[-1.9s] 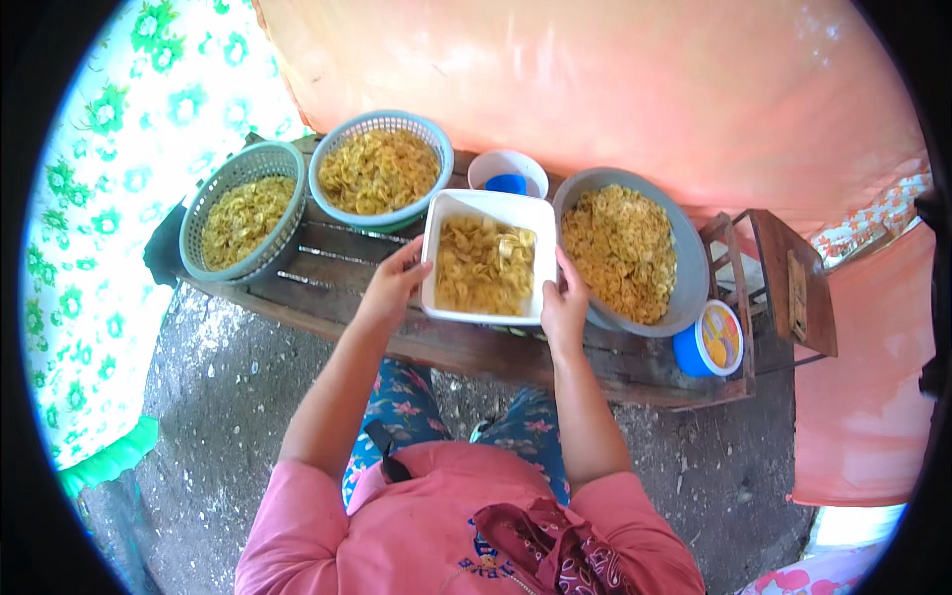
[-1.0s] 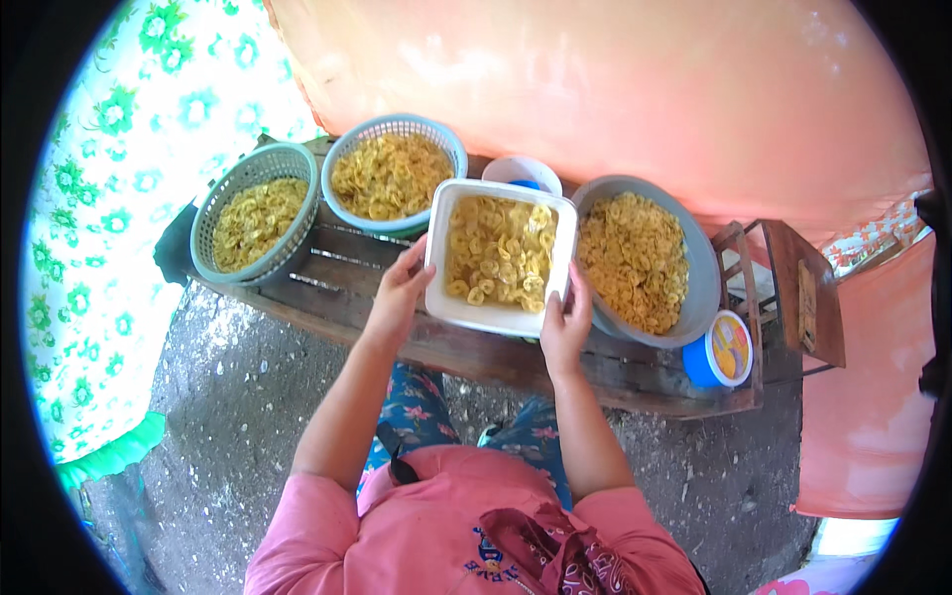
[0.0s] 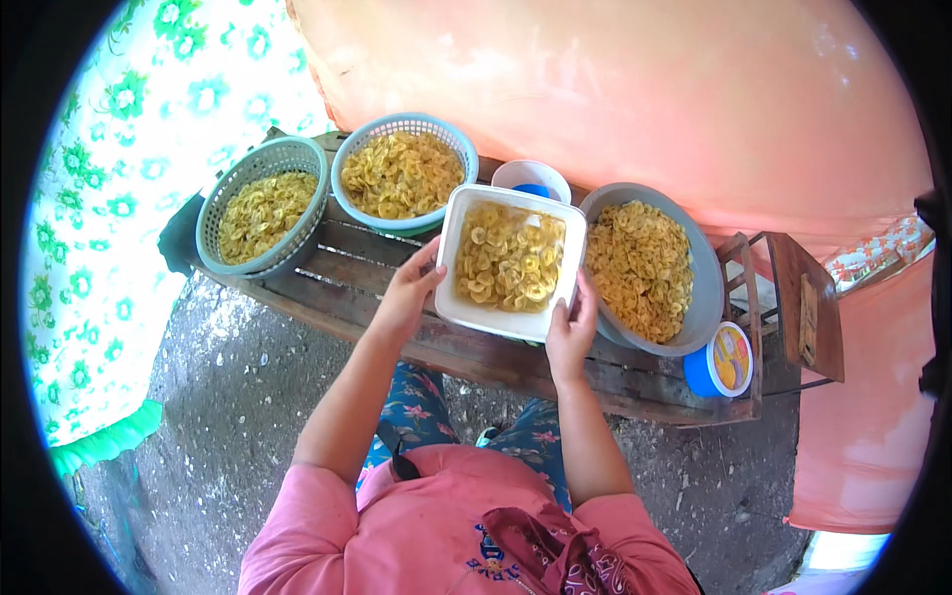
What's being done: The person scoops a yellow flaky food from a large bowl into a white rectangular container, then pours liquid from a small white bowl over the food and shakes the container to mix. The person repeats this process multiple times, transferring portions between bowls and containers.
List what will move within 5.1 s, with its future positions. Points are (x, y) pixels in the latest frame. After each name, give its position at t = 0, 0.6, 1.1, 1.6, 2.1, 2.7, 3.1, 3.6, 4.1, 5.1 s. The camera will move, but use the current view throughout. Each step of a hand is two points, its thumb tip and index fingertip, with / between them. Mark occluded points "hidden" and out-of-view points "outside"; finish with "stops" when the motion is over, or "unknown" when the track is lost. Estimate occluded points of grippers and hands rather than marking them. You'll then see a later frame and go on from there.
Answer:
white rectangular container: (510, 263) (499, 271) (500, 273) (503, 287) (506, 284) (507, 284) (506, 284) (508, 284) stops
light blue colander: (405, 173) (405, 173) (405, 173) (405, 173) (407, 170) (390, 114) (393, 123) (349, 123) (222, 170) (221, 165)
left hand: (448, 268)/(447, 241) (447, 272)/(446, 247) (446, 270)/(444, 244) (424, 252)/(420, 247) (391, 211)/(391, 208) (357, 164)/(355, 159) (357, 165)/(354, 160) (309, 169)/(307, 166) (194, 209)/(190, 199) (191, 207)/(180, 200)

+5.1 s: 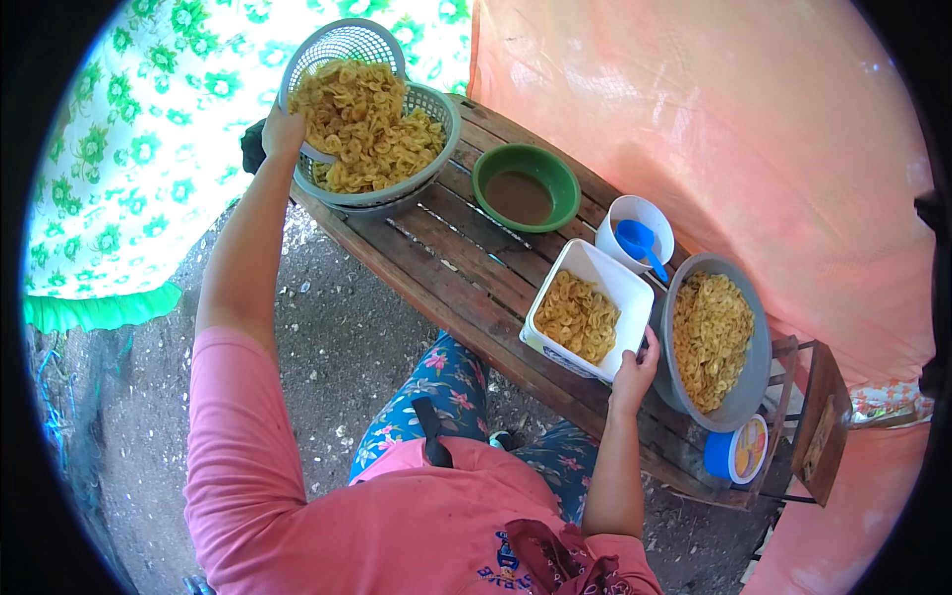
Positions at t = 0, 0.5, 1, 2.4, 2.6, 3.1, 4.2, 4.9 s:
light blue colander: (342, 85) (350, 77) (360, 77) (355, 63) (355, 63) (352, 59) (390, 68) (496, 142)
green plastic bowl: (525, 187) (525, 187) (525, 187) (525, 187) (525, 187) (525, 187) (618, 177) (680, 215)
left hand: (295, 114)/(283, 103) (298, 111)/(284, 94) (303, 118)/(290, 89) (288, 122)/(281, 82) (285, 122)/(276, 82) (282, 124)/(270, 86) (353, 144)/(347, 135) (430, 197)/(433, 189)
right hand: (627, 352)/(645, 327) (627, 352)/(645, 327) (627, 352)/(646, 328) (626, 355)/(644, 331) (629, 344)/(651, 326) (577, 192)/(592, 198) (665, 202)/(661, 195) (721, 227)/(725, 220)

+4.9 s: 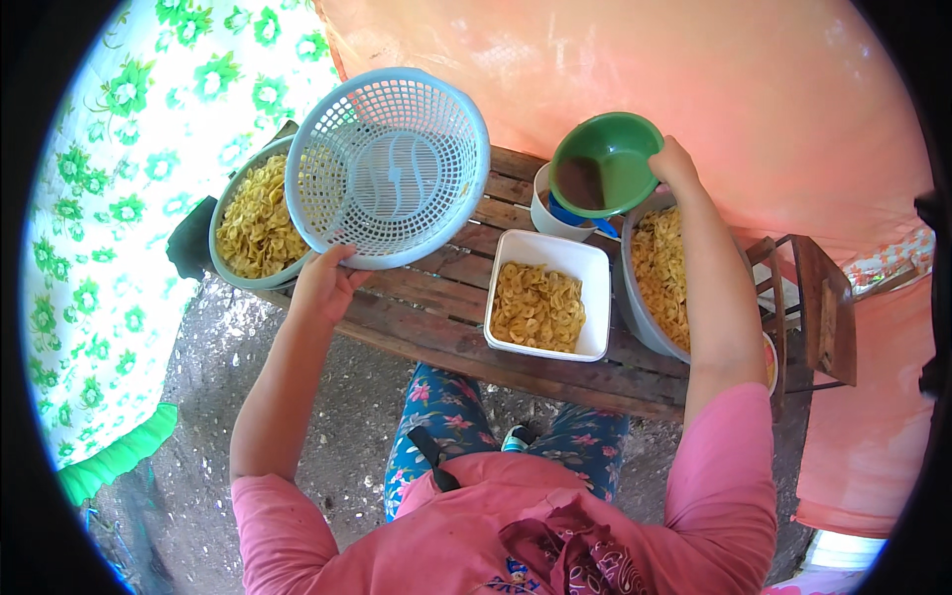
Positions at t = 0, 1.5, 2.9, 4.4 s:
white rectangular container: (547, 296) (547, 296) (549, 285) (473, 106)
light blue colander: (388, 168) (401, 132) (433, 179) (429, 181)
green plastic bowl: (607, 165) (493, 172) hidden (425, 247)
left hand: (349, 245)/(350, 234) (359, 201)/(366, 194) (489, 289)/(488, 276) (382, 211)/(367, 191)
right hand: (656, 160)/(657, 151) (533, 168)/(541, 152) (616, 307)/(623, 269) (457, 145)/(447, 130)

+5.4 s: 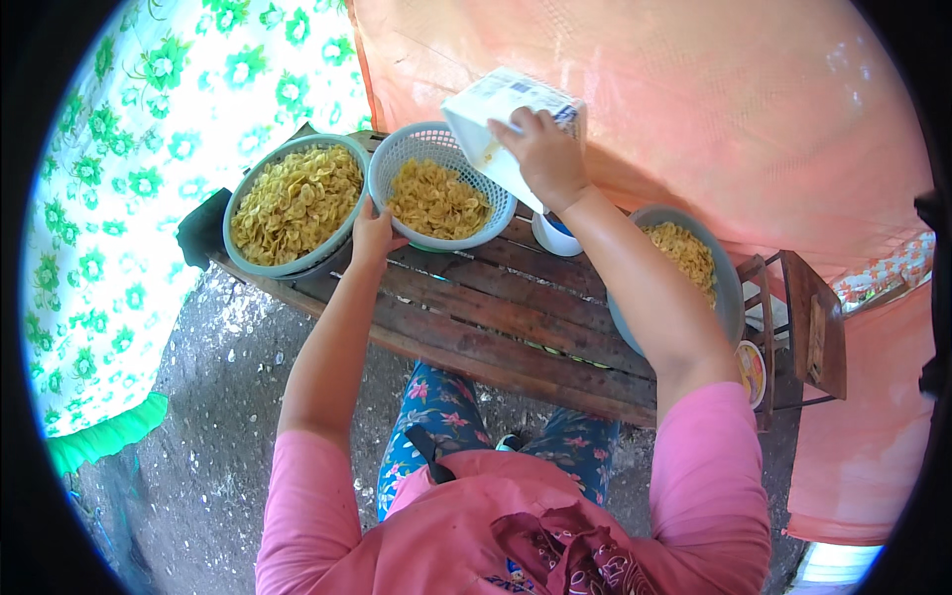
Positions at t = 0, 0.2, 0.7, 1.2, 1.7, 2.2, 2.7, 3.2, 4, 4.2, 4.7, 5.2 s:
white rectangular container: (513, 134) (537, 162) (547, 299) (557, 291) stops
handful of yellow chips: hidden hidden hidden hidden (674, 298) (691, 287) (702, 286) (591, 265) (549, 310) stops
handful of yellow chips: hidden hidden hidden hidden hidden hidden hidden hidden hidden (663, 324) (678, 323) (692, 281)
left hand: (388, 208)/(379, 192) (384, 207)/(376, 196) (489, 294)/(483, 271) (661, 254)/(649, 229) (677, 282)/(658, 252) (696, 293)/(675, 267) (707, 295)/(687, 264) (598, 254)/(574, 234) (523, 295)/(530, 268) (542, 295)/(538, 271) (547, 273)/(535, 269) (541, 273)/(529, 273)
right hand: (517, 145)/(499, 126) (604, 177)/(592, 137) (595, 334)/(605, 316) (677, 265)/(701, 263) (661, 323)/(693, 291) (675, 309)/(694, 279) (687, 306)/(705, 274) (580, 281)/(589, 235) (637, 335)/(658, 301) (639, 342)/(654, 312) (680, 308)/(685, 299) (701, 263)/(698, 252)

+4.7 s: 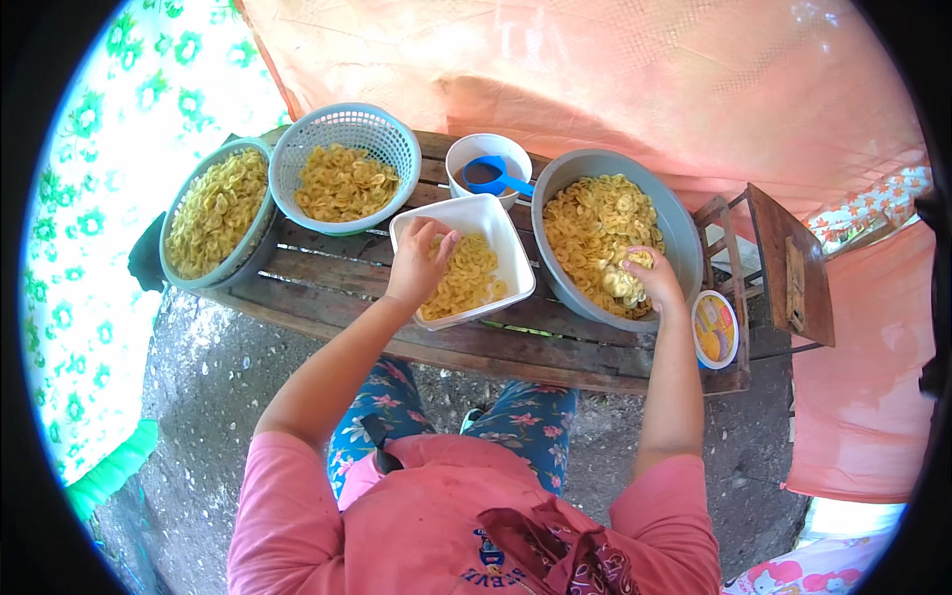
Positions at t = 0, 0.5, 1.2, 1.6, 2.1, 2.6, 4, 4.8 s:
handful of yellow chips: (628, 277) (631, 229) hidden hidden hidden hidden hidden hidden
left hand: (457, 239)/(446, 237) (451, 240)/(439, 242) (415, 263)/(426, 233) (411, 252)/(428, 226) (412, 252)/(429, 227) (414, 251)/(427, 226) (414, 268)/(400, 250) (414, 254)/(407, 231)
right hand: (627, 259)/(633, 250) (637, 207)/(635, 196) (524, 221)/(516, 215) (611, 222)/(618, 225) (513, 178)/(511, 180) (520, 160)/(518, 156) (527, 191)/(531, 171) (536, 266)/(556, 227)

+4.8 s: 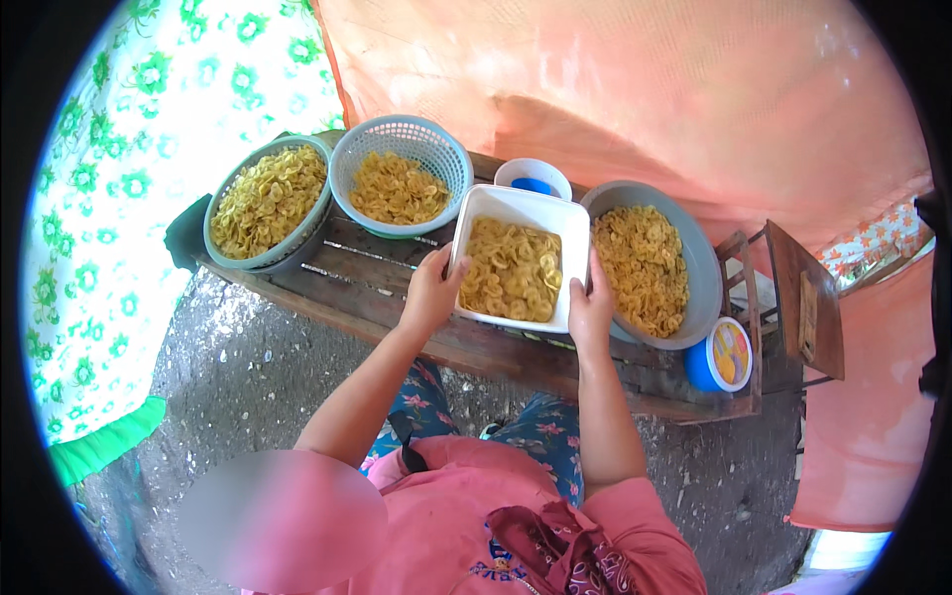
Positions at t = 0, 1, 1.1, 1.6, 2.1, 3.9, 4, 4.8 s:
white rectangular container: (519, 259) (504, 280) (513, 274) (511, 273) (517, 272) (516, 278) (512, 281) (514, 272)
left hand: (466, 261)/(460, 239) (455, 282)/(454, 255) (453, 286)/(453, 258) (454, 279)/(452, 254) (459, 282)/(458, 260) (455, 288)/(454, 265) (455, 286)/(452, 262) (453, 283)/(449, 257)
right hand: (574, 283)/(594, 249) (560, 302)/(578, 268) (569, 297)/(592, 266) (563, 294)/(581, 262) (569, 294)/(590, 265) (567, 305)/(583, 276) (562, 305)/(578, 278) (563, 297)/(581, 269)

